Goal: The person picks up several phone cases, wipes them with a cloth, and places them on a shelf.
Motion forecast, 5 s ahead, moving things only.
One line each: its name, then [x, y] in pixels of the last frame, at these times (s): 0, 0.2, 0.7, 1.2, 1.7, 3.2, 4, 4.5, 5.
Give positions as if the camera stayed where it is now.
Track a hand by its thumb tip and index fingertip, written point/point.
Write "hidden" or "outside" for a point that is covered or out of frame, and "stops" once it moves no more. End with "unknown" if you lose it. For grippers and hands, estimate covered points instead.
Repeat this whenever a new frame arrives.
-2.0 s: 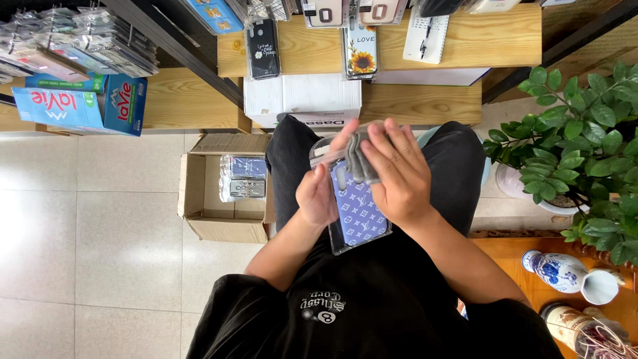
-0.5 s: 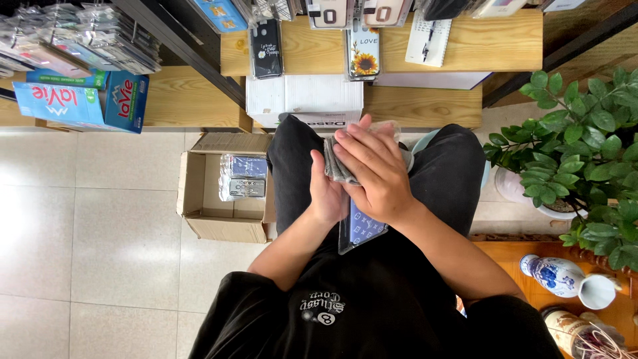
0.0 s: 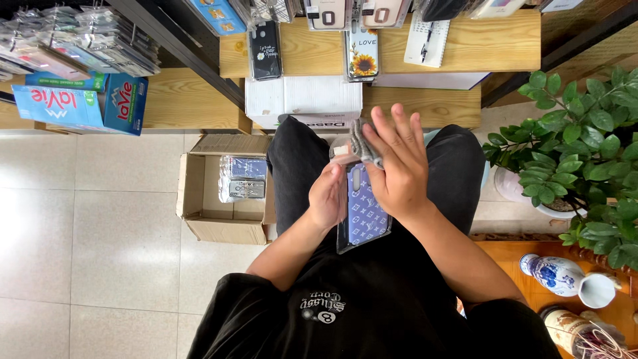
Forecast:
purple monogram phone case in clear bag: [364, 202] [361, 204] [361, 202] [352, 189] [358, 186] [360, 188] [346, 175] [358, 165] [360, 167]
gray cleaning cloth: [367, 147] [353, 156] [360, 145] [401, 141] [462, 127] [379, 138] [389, 175] [378, 168] [389, 124]
left hand: [336, 165]/[359, 147] [330, 150]/[367, 135] [338, 171]/[353, 141] [331, 164]/[342, 114] [331, 164]/[343, 111] [350, 177]/[349, 129] [313, 143]/[308, 102] [359, 165]/[338, 118] [324, 140]/[365, 135]
right hand: [361, 154]/[364, 126] [350, 168]/[349, 138] [355, 161]/[356, 129] [405, 132]/[407, 109] [500, 120]/[481, 107] [384, 136]/[380, 122] [379, 163]/[383, 164] [362, 164]/[372, 158] [375, 139]/[384, 118]

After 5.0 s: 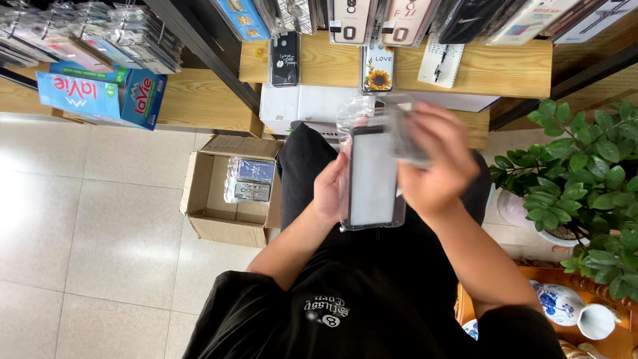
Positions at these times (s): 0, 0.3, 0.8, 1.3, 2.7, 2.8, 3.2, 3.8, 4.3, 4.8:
purple monogram phone case in clear bag: [372, 176] [355, 163] [337, 147] [382, 188] [372, 191] [370, 187] [372, 169] [366, 153] [359, 135] [358, 156]
gray cleaning cloth: [406, 135] [358, 158] [370, 207] [369, 175] [380, 155] [378, 156] [368, 155] [366, 168] [356, 205] [386, 112]
left hand: [338, 147]/[379, 146] [319, 142]/[349, 136] [322, 144]/[315, 91] [373, 209]/[371, 160] [357, 202]/[368, 151] [345, 193]/[367, 128] [331, 148]/[356, 108] [339, 144]/[376, 129] [331, 126]/[381, 110] [336, 160]/[360, 108]
right hand: [391, 147]/[400, 129] [334, 171]/[324, 149] [374, 201]/[361, 180] [349, 191]/[335, 170] [356, 170]/[347, 139] [354, 170]/[343, 145] [368, 166]/[348, 147] [337, 177]/[322, 155] [326, 221]/[313, 203] [380, 124]/[379, 97]

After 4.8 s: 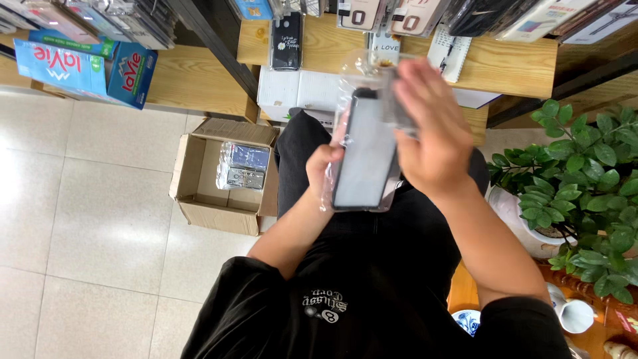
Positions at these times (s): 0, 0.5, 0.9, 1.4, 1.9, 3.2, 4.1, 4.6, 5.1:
purple monogram phone case in clear bag: [366, 148] [355, 130] [344, 116] [346, 118] [328, 119] [336, 120] [344, 140] [350, 158] [337, 136]
gray cleaning cloth: [401, 103] [360, 169] [356, 201] [353, 191] [414, 167] [405, 182] [392, 192] [371, 147] [389, 174]
left hand: [343, 150]/[371, 97] [324, 137]/[353, 115] [317, 104]/[354, 80] [321, 120]/[363, 97] [299, 134]/[325, 79] [314, 146]/[326, 72] [312, 159]/[340, 87] [333, 180]/[334, 95] [328, 154]/[320, 79]
right hand: [392, 115]/[396, 86] [344, 178]/[333, 155] [355, 206]/[342, 190] [339, 192]/[327, 184] [411, 157]/[415, 141] [408, 166]/[413, 157] [397, 193]/[395, 166] [378, 152]/[375, 133] [397, 178]/[393, 161]

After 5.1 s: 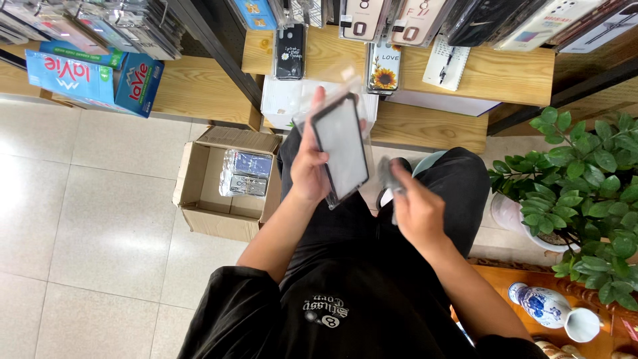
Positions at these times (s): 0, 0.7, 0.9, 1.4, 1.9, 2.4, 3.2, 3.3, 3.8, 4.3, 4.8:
purple monogram phone case in clear bag: [340, 146] [383, 196] [386, 192] [374, 174] [352, 140] [347, 125] [330, 102] [342, 106] [347, 102] [337, 108] [317, 110]
gray cleaning cloth: [391, 182] [385, 142] [414, 122] [383, 149] [358, 207] [404, 202] [415, 159] [425, 129] [367, 173] [379, 183] [338, 187]
left hand: [331, 163]/[324, 92] [370, 191]/[358, 137] [374, 190]/[361, 130] [340, 133]/[355, 93] [333, 101]/[338, 75] [315, 89]/[312, 53] [328, 130]/[329, 73] [327, 117]/[344, 81] [314, 92]/[364, 94] [333, 139]/[329, 99] [293, 119]/[312, 77]
right hand: [399, 187]/[395, 170] [393, 154]/[386, 127] [417, 134]/[410, 130] [359, 162]/[351, 137] [348, 216]/[330, 209] [414, 186]/[400, 171] [418, 154]/[417, 147] [418, 148]/[417, 123] [350, 188]/[326, 182] [383, 171]/[369, 165] [347, 189]/[336, 174]

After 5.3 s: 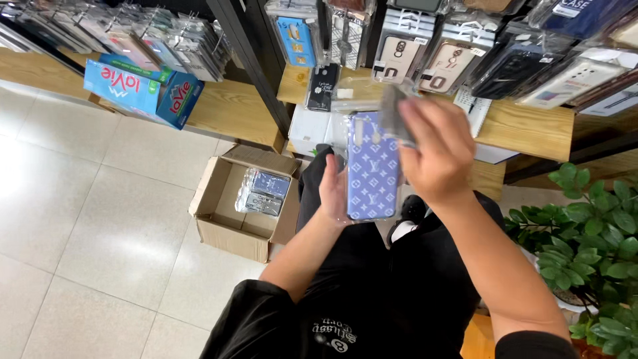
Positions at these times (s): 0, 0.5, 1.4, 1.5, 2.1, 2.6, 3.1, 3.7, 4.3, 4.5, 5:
purple monogram phone case in clear bag: [372, 164] [365, 125] [393, 128] [405, 118] [415, 100] [407, 101] stops
gray cleaning cloth: [399, 115] [373, 174] [450, 220] [450, 218] [443, 212] [394, 168] [388, 147] [383, 151] [385, 143] [388, 136] [396, 126]
left hand: [328, 156]/[376, 146] [330, 141]/[371, 126] [384, 133]/[376, 127] [392, 123]/[384, 115] [395, 110]/[385, 103] [396, 166]/[391, 160] [389, 149]/[375, 112] [372, 134]/[372, 136] [369, 140]/[368, 121] [364, 126]/[354, 118] [367, 122]/[342, 101]
right hand: [400, 129]/[397, 108] [351, 194]/[338, 177] [461, 204]/[454, 202] [462, 202]/[452, 201] [456, 198]/[446, 196] [409, 160]/[407, 167] [402, 143]/[400, 154] [403, 133]/[404, 127] [433, 137]/[434, 122] [446, 125]/[449, 114] [459, 117]/[466, 105]

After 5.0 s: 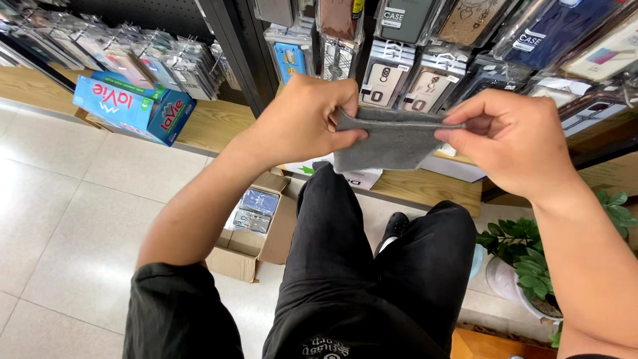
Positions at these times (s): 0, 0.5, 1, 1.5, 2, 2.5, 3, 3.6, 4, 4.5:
gray cleaning cloth: [389, 141] [360, 162] [358, 202] [371, 195] [375, 217] [373, 228] [420, 208] [409, 202] [395, 201] [410, 194]
black daisy phone case in clear bag: [314, 108] [314, 108] [314, 108] [314, 108] [314, 108] [314, 108] [314, 108] [309, 115] [338, 148] [382, 164]
left hand: [363, 137]/[342, 117] [349, 141]/[333, 117] [339, 195]/[337, 186] [351, 205]/[347, 172] [360, 210]/[362, 204] [366, 219]/[364, 219] [308, 124]/[299, 136] [304, 133]/[295, 140] [330, 177]/[319, 172] [367, 207]/[357, 182]
right hand: [442, 133]/[448, 123] [377, 153]/[376, 155] [374, 190]/[372, 183] [397, 191]/[392, 180] [390, 204]/[384, 206] [389, 214]/[372, 217] [443, 195]/[426, 197] [431, 190]/[415, 192] [412, 189]/[398, 192] [387, 175]/[388, 171]

